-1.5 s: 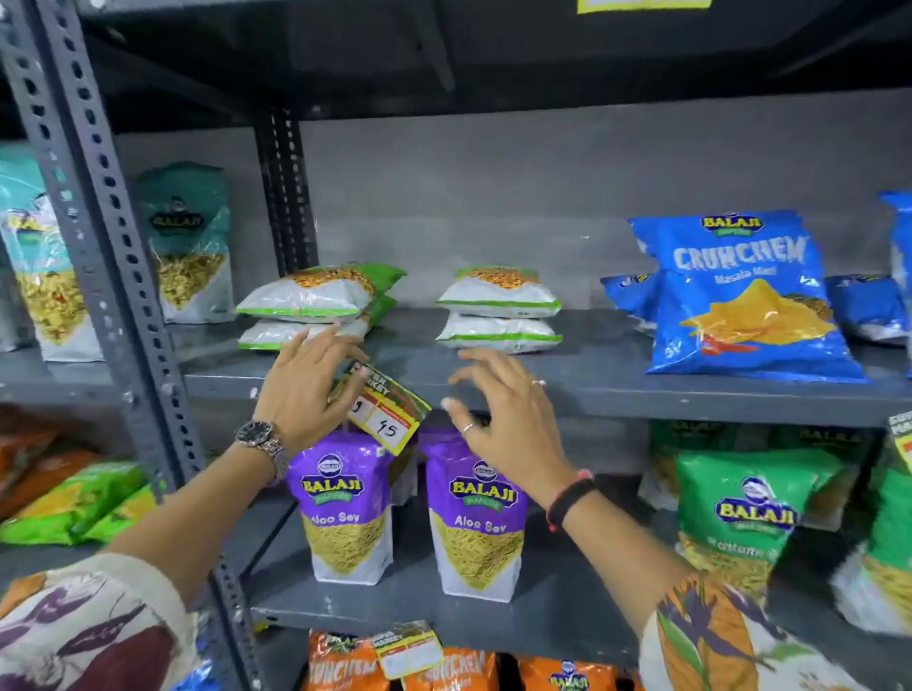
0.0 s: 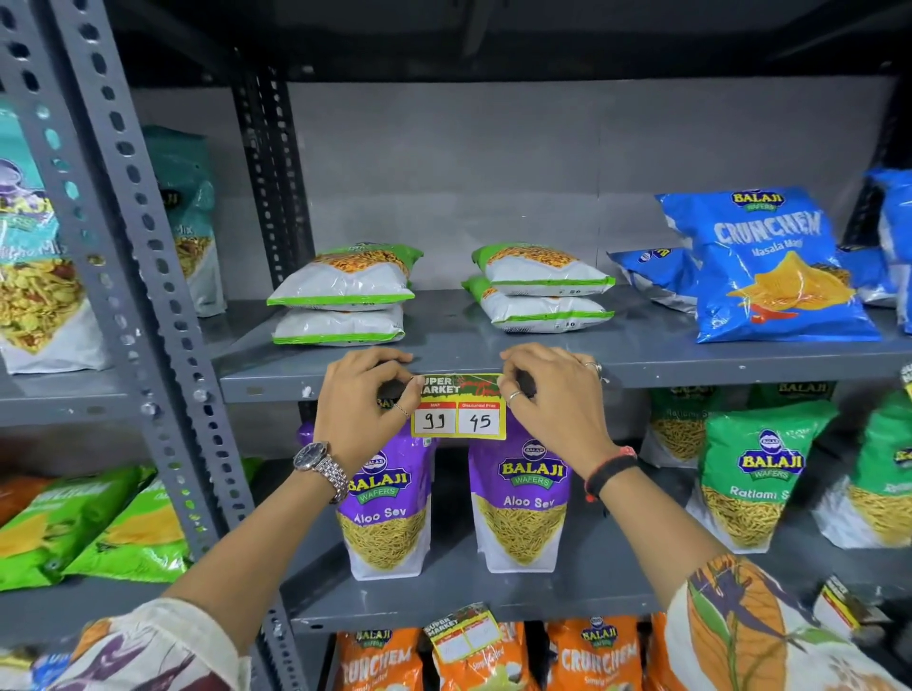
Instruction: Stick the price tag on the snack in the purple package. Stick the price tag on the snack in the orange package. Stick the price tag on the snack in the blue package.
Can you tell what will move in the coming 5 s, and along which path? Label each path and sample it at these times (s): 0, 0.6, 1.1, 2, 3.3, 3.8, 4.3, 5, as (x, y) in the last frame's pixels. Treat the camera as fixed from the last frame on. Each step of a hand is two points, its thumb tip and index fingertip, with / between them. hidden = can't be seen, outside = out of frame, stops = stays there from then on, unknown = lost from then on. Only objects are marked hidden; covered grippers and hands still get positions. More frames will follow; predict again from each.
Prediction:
yellow supermarket price tag: (836, 608) (836, 608) (836, 608) (836, 608) (836, 608) (854, 610) (848, 615) (860, 624)
left hand: (421, 378)/(415, 389) (431, 377)/(402, 386) (403, 533)/(396, 529) (419, 613)/(413, 614) (403, 636)/(423, 606) (699, 604)/(703, 594) (844, 577)/(834, 563) (830, 598)/(823, 601)
right hand: (505, 378)/(508, 382) (483, 368)/(514, 357) (532, 492)/(526, 474) (490, 609)/(483, 602) (529, 608)/(517, 587) (867, 619)/(851, 590) (888, 624)/(879, 615) (884, 607)/(890, 612)

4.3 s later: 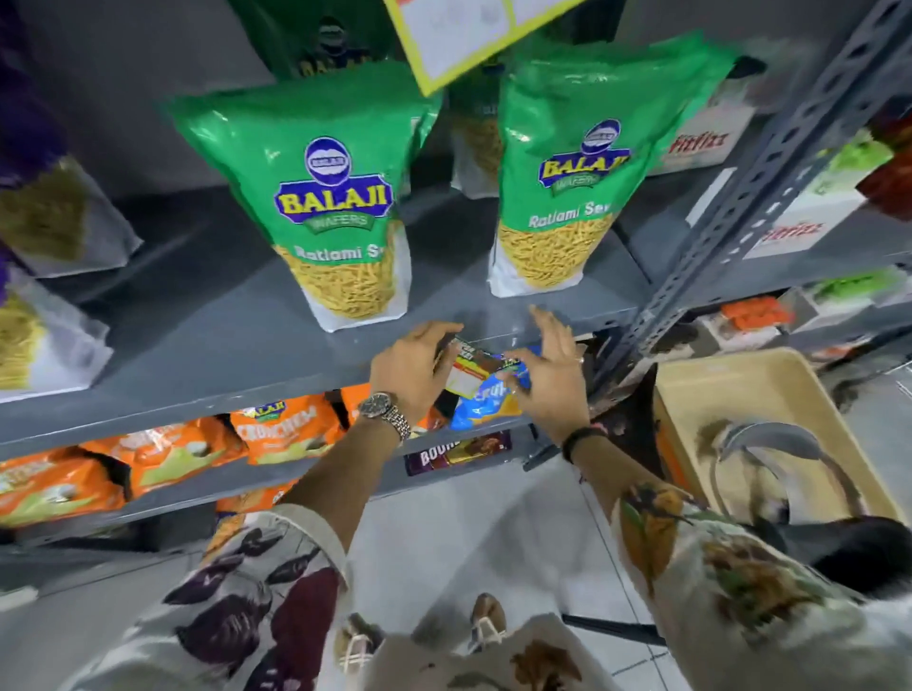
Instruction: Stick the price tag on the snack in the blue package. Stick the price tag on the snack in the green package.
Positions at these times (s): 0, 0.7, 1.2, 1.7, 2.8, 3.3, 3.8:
yellow supermarket price tag: (475, 370) (475, 381) (479, 368) (477, 368) (509, 408) stops
yellow price tag with faint writing: (470, 28) (470, 28) (470, 28) (470, 28) outside outside outside
left hand: (455, 341)/(457, 324) (443, 363)/(440, 365) (443, 357)/(438, 360) (447, 351)/(433, 362) outside outside outside
right hand: (508, 375)/(510, 364) (513, 357)/(515, 362) (510, 339)/(510, 343) (494, 342)/(513, 340) outside outside outside

